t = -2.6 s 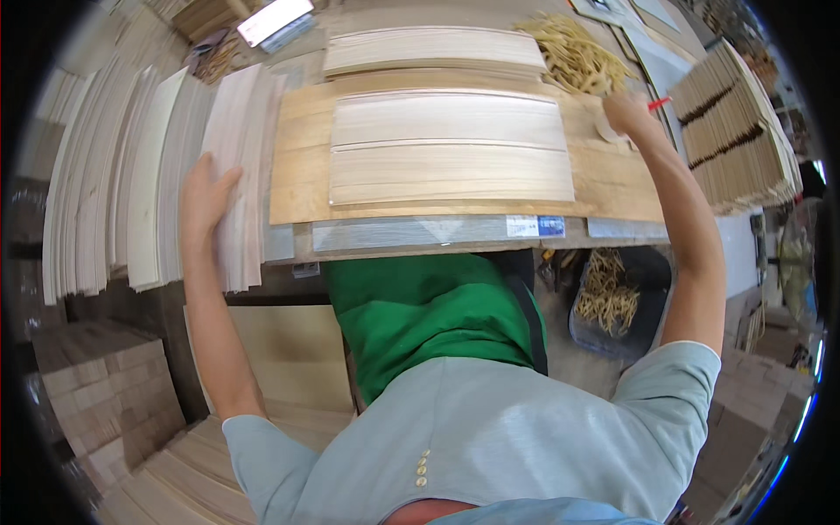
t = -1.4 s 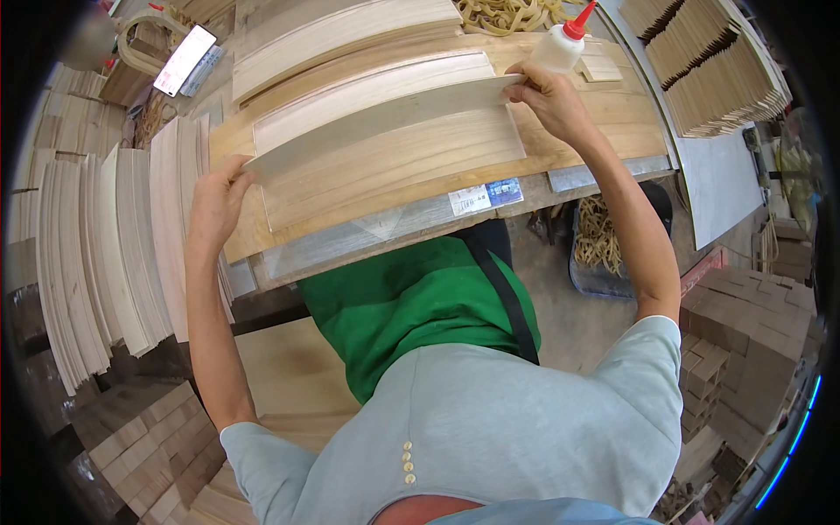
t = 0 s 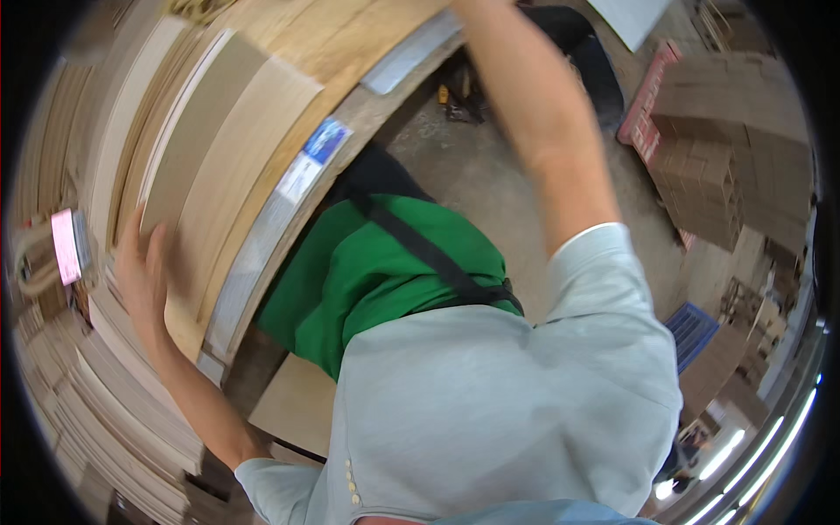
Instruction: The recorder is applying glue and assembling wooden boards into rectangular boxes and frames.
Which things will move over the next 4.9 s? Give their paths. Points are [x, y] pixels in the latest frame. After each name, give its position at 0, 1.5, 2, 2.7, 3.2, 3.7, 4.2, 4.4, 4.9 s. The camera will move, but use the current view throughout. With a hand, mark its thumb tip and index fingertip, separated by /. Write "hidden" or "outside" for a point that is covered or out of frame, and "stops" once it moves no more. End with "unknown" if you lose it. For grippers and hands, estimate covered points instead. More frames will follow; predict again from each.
thin pinkish plywood panel: [194, 129] [208, 135] [211, 129] [194, 164] [180, 184] stops
small wooden end piece: outside outside outside outside outside [155, 363] [163, 324] stops
left hand: [154, 230]/[139, 207] [166, 203]/[156, 205] [168, 198]/[155, 193] [180, 283]/[133, 258] [285, 243]/[211, 200] [179, 369]/[166, 367] [177, 331]/[173, 327] stops
right hand: outside [302, 67]/[295, 36] [296, 71]/[286, 35] outside outside [242, 36]/outside [280, 34]/[271, 4] stops

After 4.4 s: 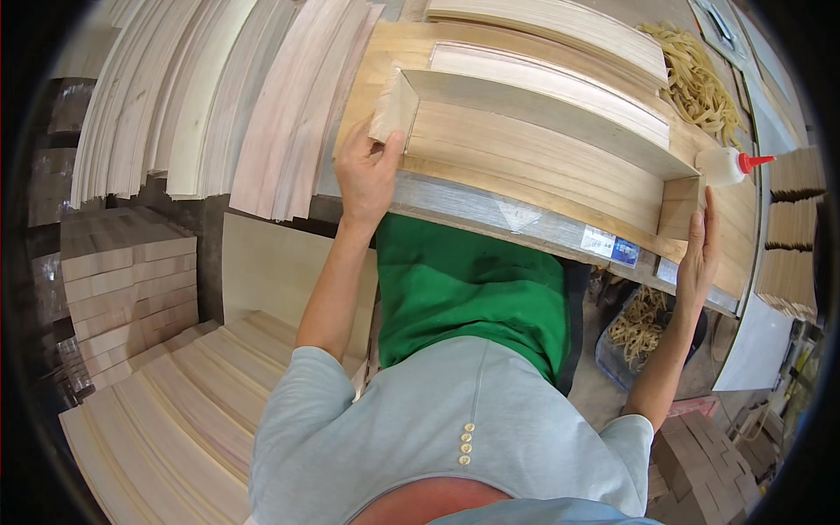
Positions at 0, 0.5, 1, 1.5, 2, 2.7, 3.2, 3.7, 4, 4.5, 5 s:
long pale wooden side board: [556, 77] [556, 77] [556, 77] [565, 94] [564, 35] [602, 71] [567, 148] [591, 150] [589, 149] [560, 140] [549, 136]
left hand: [396, 133]/[390, 120] [403, 133]/[395, 122] [404, 132]/[395, 119] [482, 81]/[493, 43] [470, 10]/outside [551, 199]/[573, 120] [427, 169]/[492, 68] [466, 169]/[519, 80] [471, 172]/[521, 82] [409, 163]/[452, 61] [383, 150]/[426, 61]
right hand: [699, 212]/[706, 189] [697, 213]/[706, 189] [642, 162]/[656, 124] [690, 250]/[703, 222] [686, 269]/[698, 243] [662, 277]/[673, 153] [670, 270]/[697, 166] [683, 263]/[708, 162] [681, 251]/[701, 163] [692, 256]/[701, 173] [691, 258]/[703, 169]

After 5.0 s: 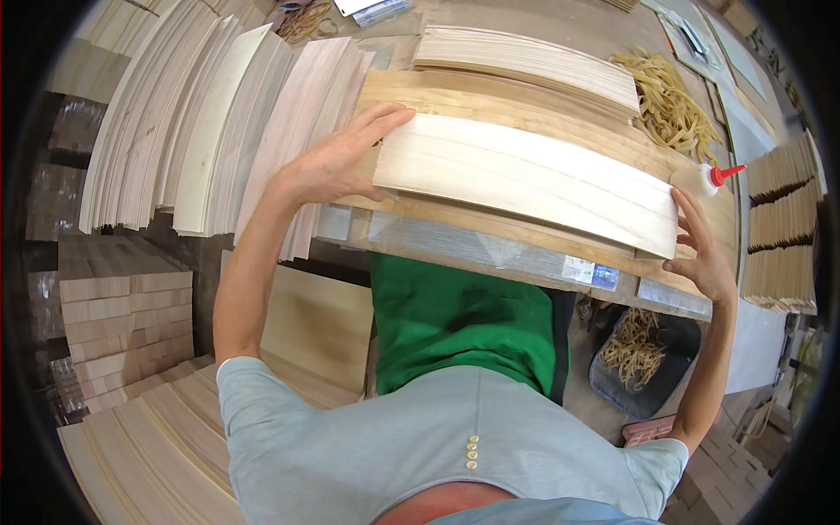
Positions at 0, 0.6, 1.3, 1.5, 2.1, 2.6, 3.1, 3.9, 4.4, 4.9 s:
long pale wooden side board: [529, 175] [531, 174] [531, 180] [532, 223] [552, 123] [550, 131] [557, 130] [550, 126] stops
tan rubber band: hidden hidden hidden hidden hidden hidden hidden [663, 39] [543, 242] [532, 155]
left hand: [377, 196]/[414, 113] [386, 186]/[392, 120] [381, 151]/[405, 155] [378, 191]/[402, 189] [403, 192]/[399, 95] [389, 127]/[396, 98] [358, 119]/[375, 94] [356, 223]/[345, 187] [454, 196]/[472, 169] [393, 136]/[388, 104]
right hand: [669, 275]/[675, 190] [675, 256]/[682, 191] [678, 222]/[657, 218] [679, 255]/[657, 245] [660, 252]/[676, 173] [681, 197]/[679, 172] [688, 130]/[687, 115] [691, 37]/[686, 39] [645, 260]/[638, 243] [685, 200]/[686, 176]

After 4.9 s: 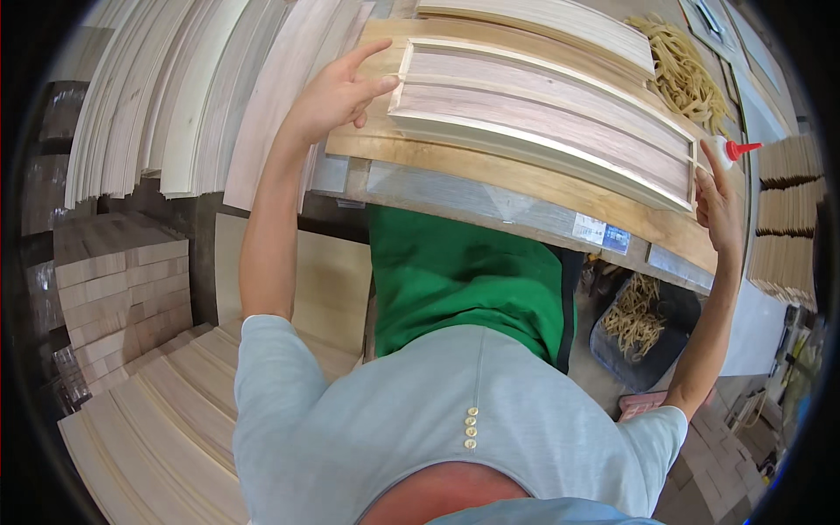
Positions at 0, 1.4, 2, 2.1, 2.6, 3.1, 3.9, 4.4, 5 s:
thin pinkish plywood panel: [551, 115] [557, 110] [557, 110] [556, 119] [558, 129] [560, 140] stops
long pale wooden side board: [538, 152] [543, 155] [543, 154] [542, 160] [552, 160] [571, 103] [572, 110] [577, 106] [577, 106]
long pale wooden side board: [562, 72] [565, 72] [565, 74] [563, 78] [559, 125] [553, 175] [554, 187] [554, 177] [554, 177]
small wooden end piece: [402, 77] [404, 69] [403, 73] [398, 80] [412, 86] [427, 93] [414, 97] stops
tan rubber band: [545, 105] [543, 153] [543, 153] [543, 162] [542, 208] hidden hidden hidden hidden
left hand: [394, 79]/[389, 48] [420, 69]/[413, 39] [414, 75]/[397, 46] [410, 85]/[399, 53] [368, 121]/[383, 78] [413, 117]/[394, 49] [415, 106]/[405, 58] [388, 115]/[376, 80] [352, 142]/[348, 114]
right hand: [701, 170]/[702, 146] [688, 154]/[674, 145] [696, 170]/[668, 180] [698, 184]/[668, 188] [706, 237]/[696, 192] [680, 214]/[700, 160] [707, 122]/[707, 122] [672, 108]/[675, 106] [676, 100]/[674, 99]

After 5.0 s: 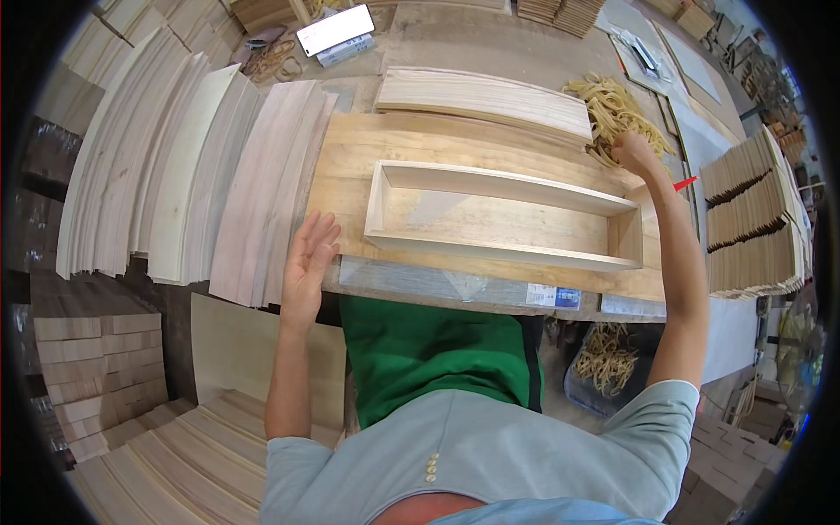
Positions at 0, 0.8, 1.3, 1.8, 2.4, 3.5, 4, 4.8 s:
tan rubber band: [617, 142] [654, 96] [679, 105] [674, 98] [665, 81] [680, 105] [651, 85] [494, 231]
left hand: [326, 241]/[320, 212] [316, 241]/[306, 206] [310, 241]/[300, 206] [305, 240]/[299, 210] [495, 173]/[485, 124] [608, 143]/[609, 101] [615, 144]/[611, 108] [507, 227]/[506, 209]
right hand: [617, 154]/[615, 152] [661, 100]/[662, 98] [678, 88]/[677, 85] [677, 78]/[677, 76] [688, 59]/[683, 58] [697, 65]/[692, 65] [733, 46]/[728, 44] [541, 231]/[525, 149]

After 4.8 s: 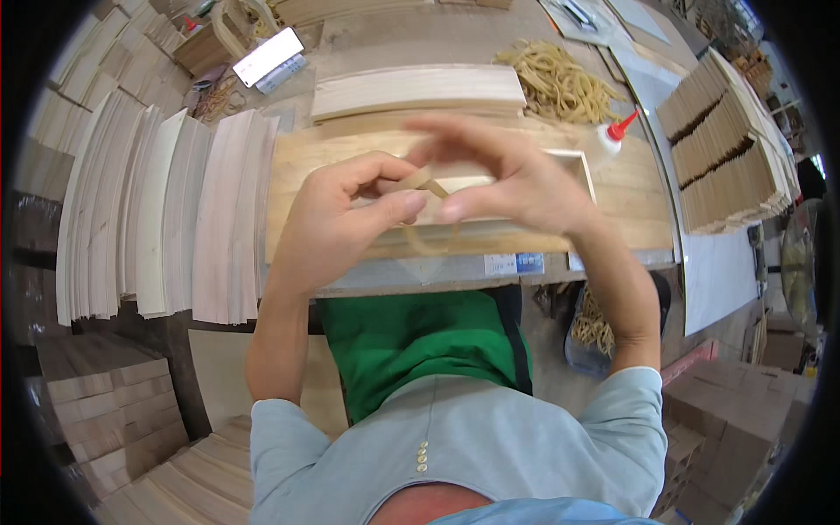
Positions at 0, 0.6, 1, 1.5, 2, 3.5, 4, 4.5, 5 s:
thin pinkish plywood panel: [459, 181] [459, 181] [459, 181] [453, 193] [444, 202] [455, 192] [452, 201] stops
long pale wooden side board: [456, 158] [456, 158] [456, 158] [432, 162] [449, 163] [444, 159] [433, 166] [424, 162] [410, 163]
small wooden end piece: [579, 175] [579, 175] [579, 175] [575, 184] [573, 182] [583, 185] [574, 188] [560, 188] [553, 190]
tan rubber band: [423, 207] [439, 212] [442, 178] [449, 221] [450, 230] [450, 230] [450, 230] hidden hidden
left hand: [412, 198]/[413, 182] [293, 222]/[289, 192] [312, 185]/[316, 163] [306, 165]/[321, 164] [314, 187]/[315, 170] [339, 170]/[311, 146] [334, 189]/[316, 156] [339, 240]/[348, 157] [343, 244]/[348, 158]
right hand: [447, 193]/[418, 122] [615, 193]/[609, 174] [598, 168]/[590, 154] [591, 148]/[581, 149] [584, 154]/[573, 151] [587, 153]/[579, 164] [589, 156]/[583, 161] [563, 225]/[542, 147] [562, 225]/[534, 146]

